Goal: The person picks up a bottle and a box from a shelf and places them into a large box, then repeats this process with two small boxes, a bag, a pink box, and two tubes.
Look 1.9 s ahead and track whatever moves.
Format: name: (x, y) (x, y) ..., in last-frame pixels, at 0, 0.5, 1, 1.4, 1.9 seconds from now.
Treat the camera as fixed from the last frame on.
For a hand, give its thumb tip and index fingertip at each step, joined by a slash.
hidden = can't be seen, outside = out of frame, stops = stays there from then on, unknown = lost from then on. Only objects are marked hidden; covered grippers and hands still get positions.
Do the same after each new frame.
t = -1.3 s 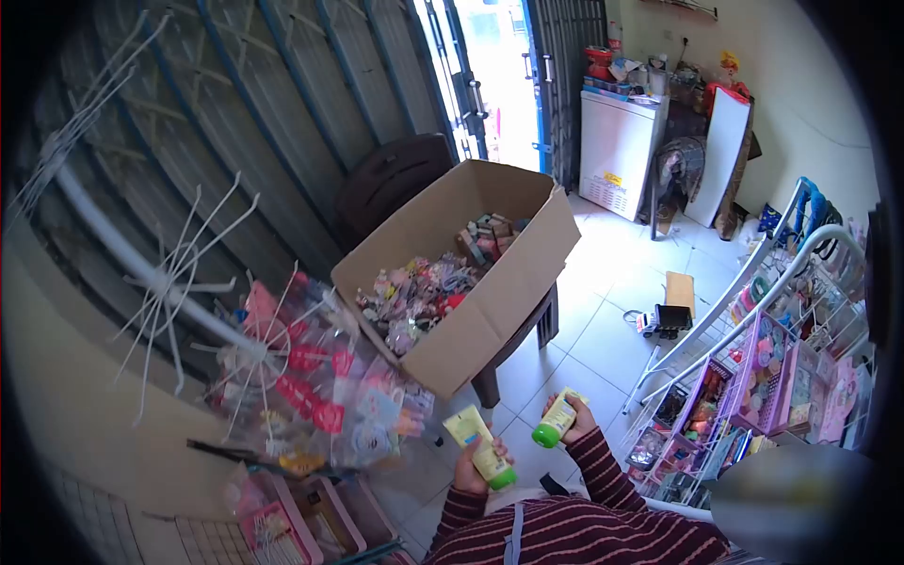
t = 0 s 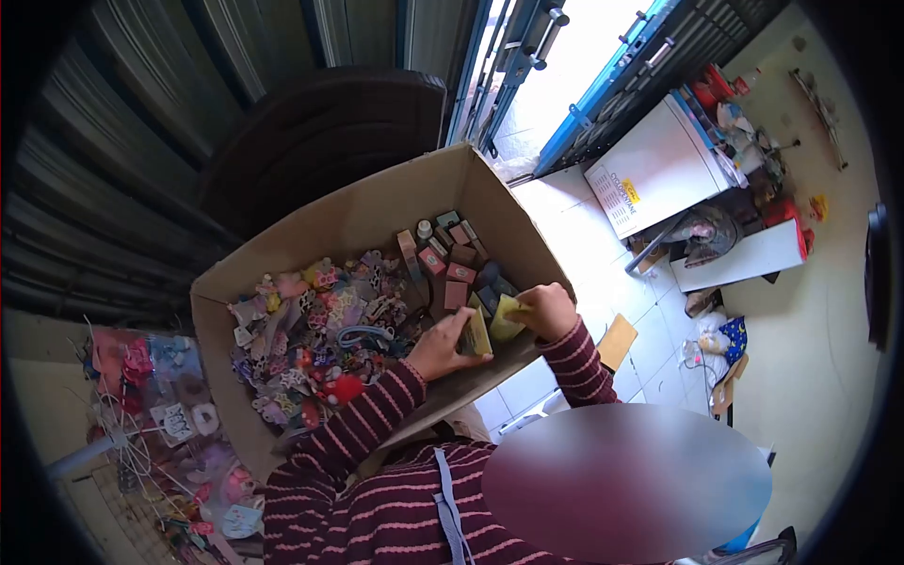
yellow tube with green cap: (477, 331) (491, 344) (494, 341) (460, 385) hidden
left hand: (487, 354)/(471, 314) (490, 357)/(491, 339) (483, 363)/(483, 333) (417, 448)/(417, 407) outside
right hand: (511, 313)/(512, 300) (502, 316)/(508, 327) (512, 310)/(513, 308) (512, 295)/(506, 282) outside

